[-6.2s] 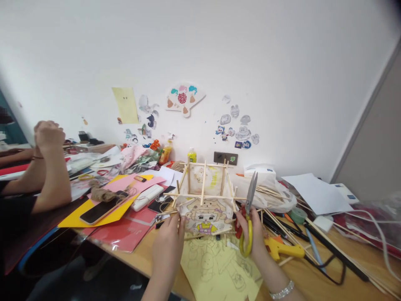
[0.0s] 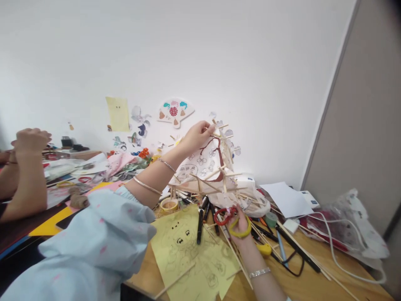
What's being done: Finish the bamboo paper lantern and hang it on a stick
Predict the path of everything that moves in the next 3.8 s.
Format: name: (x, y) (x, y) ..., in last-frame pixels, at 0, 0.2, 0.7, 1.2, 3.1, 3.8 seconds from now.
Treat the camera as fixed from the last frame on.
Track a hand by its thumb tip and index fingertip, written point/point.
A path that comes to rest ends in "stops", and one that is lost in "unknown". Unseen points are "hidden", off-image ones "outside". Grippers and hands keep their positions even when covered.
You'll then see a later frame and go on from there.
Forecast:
bamboo-frame paper lantern with drawings: (206, 170) (201, 168) (198, 164) (197, 173) (224, 193) (225, 193)
large scissors with red and yellow handles: (234, 216) (231, 217) (242, 215) (249, 213) (265, 221) (265, 221)
left hand: (215, 127)/(212, 132) (212, 131)/(211, 133) (211, 133)/(209, 133) (208, 157)/(205, 151) (227, 169)/(234, 169) (205, 165)/(205, 161)
right hand: (236, 202)/(233, 209) (236, 204)/(229, 204) (238, 203)/(240, 208) (233, 213)/(241, 197) (246, 213)/(258, 207) (249, 211)/(259, 207)

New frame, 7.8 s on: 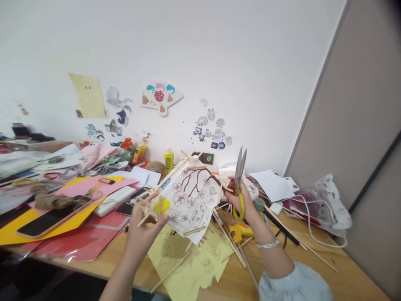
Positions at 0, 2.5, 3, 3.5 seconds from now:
bamboo-frame paper lantern with drawings: (186, 199) hidden (176, 185) (184, 180)
large scissors with red and yellow handles: (239, 186) (299, 236) (298, 238) (298, 238)
right hand: (225, 191)/(228, 180) (296, 235)/(292, 224) (198, 270)/(192, 255) (230, 235)/(227, 241)

